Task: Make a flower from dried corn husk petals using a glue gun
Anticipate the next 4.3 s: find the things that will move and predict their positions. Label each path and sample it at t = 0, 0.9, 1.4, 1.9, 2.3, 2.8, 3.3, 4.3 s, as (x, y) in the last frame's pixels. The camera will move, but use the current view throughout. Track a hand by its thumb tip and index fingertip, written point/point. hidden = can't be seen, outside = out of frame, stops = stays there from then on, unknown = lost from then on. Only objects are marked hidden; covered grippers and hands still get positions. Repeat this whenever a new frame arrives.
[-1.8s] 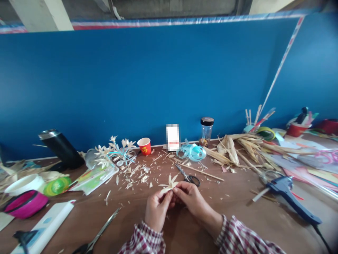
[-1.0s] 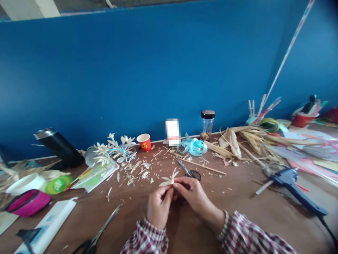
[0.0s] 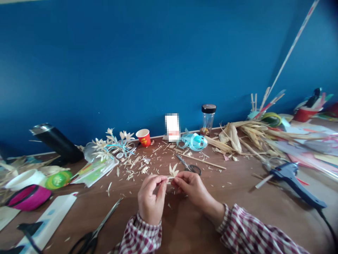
left hand: (165, 181)/(167, 179) (166, 184)/(171, 180) (169, 186)/(171, 181) (168, 184)/(175, 180) (167, 184)/(173, 180) stops

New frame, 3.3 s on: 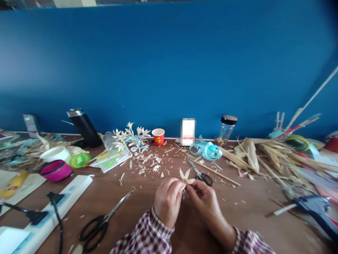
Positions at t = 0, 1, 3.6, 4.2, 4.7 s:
corn husk flower: (185, 179) (186, 179) (185, 186) (186, 180) (185, 178)
left hand: (179, 186)/(186, 185) (182, 186)/(186, 186) (182, 181)/(184, 183) (186, 184)/(186, 183) (187, 184)/(187, 185)

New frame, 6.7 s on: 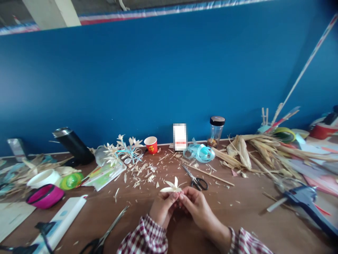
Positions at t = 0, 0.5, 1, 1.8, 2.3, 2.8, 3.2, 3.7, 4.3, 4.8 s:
corn husk flower: (173, 187) (173, 186) (174, 187) (177, 187) (177, 188) (174, 184) (176, 187) (164, 178) (166, 179) (149, 175)
left hand: (179, 193)/(180, 195) (179, 192)/(179, 193) (179, 192)/(178, 196) (180, 193)/(179, 197) (181, 194)/(179, 199) (178, 190)/(178, 191) (180, 193)/(178, 197) (169, 184)/(169, 182) (168, 187)/(168, 185) (152, 179)/(153, 177)
right hand: (179, 194)/(181, 201) (180, 194)/(181, 200) (181, 193)/(179, 192) (182, 191)/(183, 194) (183, 191)/(184, 195) (183, 189)/(181, 190) (183, 191)/(184, 195) (208, 168)/(209, 173) (192, 188)/(189, 171) (229, 162)/(225, 162)

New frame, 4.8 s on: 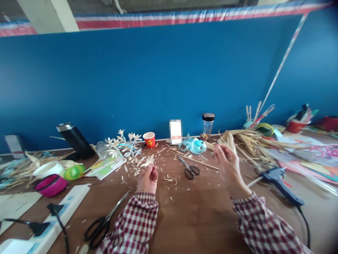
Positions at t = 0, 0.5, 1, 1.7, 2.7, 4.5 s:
corn husk flower: (148, 162) (158, 163) (164, 166) (149, 162) (162, 166) hidden
left hand: (152, 166)/(153, 164) (163, 166)/(163, 167) (170, 170)/(170, 170) (154, 165)/(153, 167) (168, 171)/(165, 172) unknown
right hand: (215, 147)/(213, 148) (167, 182)/(167, 186) (170, 178)/(171, 184) (177, 172)/(177, 175) (171, 186)/(169, 187) (164, 182)/(152, 190)

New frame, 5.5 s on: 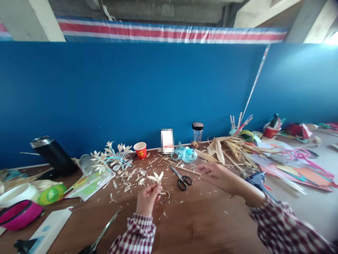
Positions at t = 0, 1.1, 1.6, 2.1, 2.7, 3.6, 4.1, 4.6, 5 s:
corn husk flower: (157, 179) (160, 176) (160, 176) (160, 176) (160, 176) (160, 176) (159, 177) (157, 172) (152, 160)
left hand: (161, 184)/(160, 184) (175, 208)/(197, 207) (161, 188)/(161, 189) (208, 223)/(205, 215) (161, 186)/(163, 189) (158, 186)/(156, 181) (163, 184)/(158, 193) (159, 178)/(157, 185) (154, 167)/(153, 172)
right hand: (202, 177)/(196, 172) (196, 206)/(184, 212) (227, 182)/(220, 184) (203, 193)/(190, 202) (230, 185)/(228, 180) (218, 173)/(211, 169) (188, 191)/(182, 186) stops

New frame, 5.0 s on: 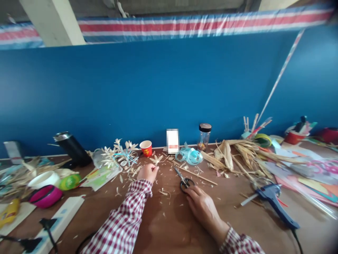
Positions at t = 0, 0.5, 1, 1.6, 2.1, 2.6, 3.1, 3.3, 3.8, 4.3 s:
corn husk flower: (156, 160) (157, 153) stops
light blue ribbon bundle: (191, 156) (191, 156) (191, 156) (191, 156) (191, 156) (191, 156) (186, 154) (186, 155) (188, 156) (186, 167)
left hand: (158, 167)/(157, 172) (158, 157)/(157, 161) (166, 169)/(162, 159) (175, 188)/(174, 175) (172, 184)/(173, 178) (174, 186)/(177, 187) (176, 188)/(179, 189) (176, 188)/(179, 188) (176, 188)/(179, 186) (182, 196)/(182, 185)
right hand: (191, 196)/(184, 191) (191, 194)/(185, 190) (190, 194)/(185, 190) (190, 194)/(187, 189) (191, 192)/(188, 189) (192, 164)/(191, 161) (188, 156)/(187, 156) (190, 155)/(188, 153) (191, 155)/(189, 154) (186, 195)/(176, 186)

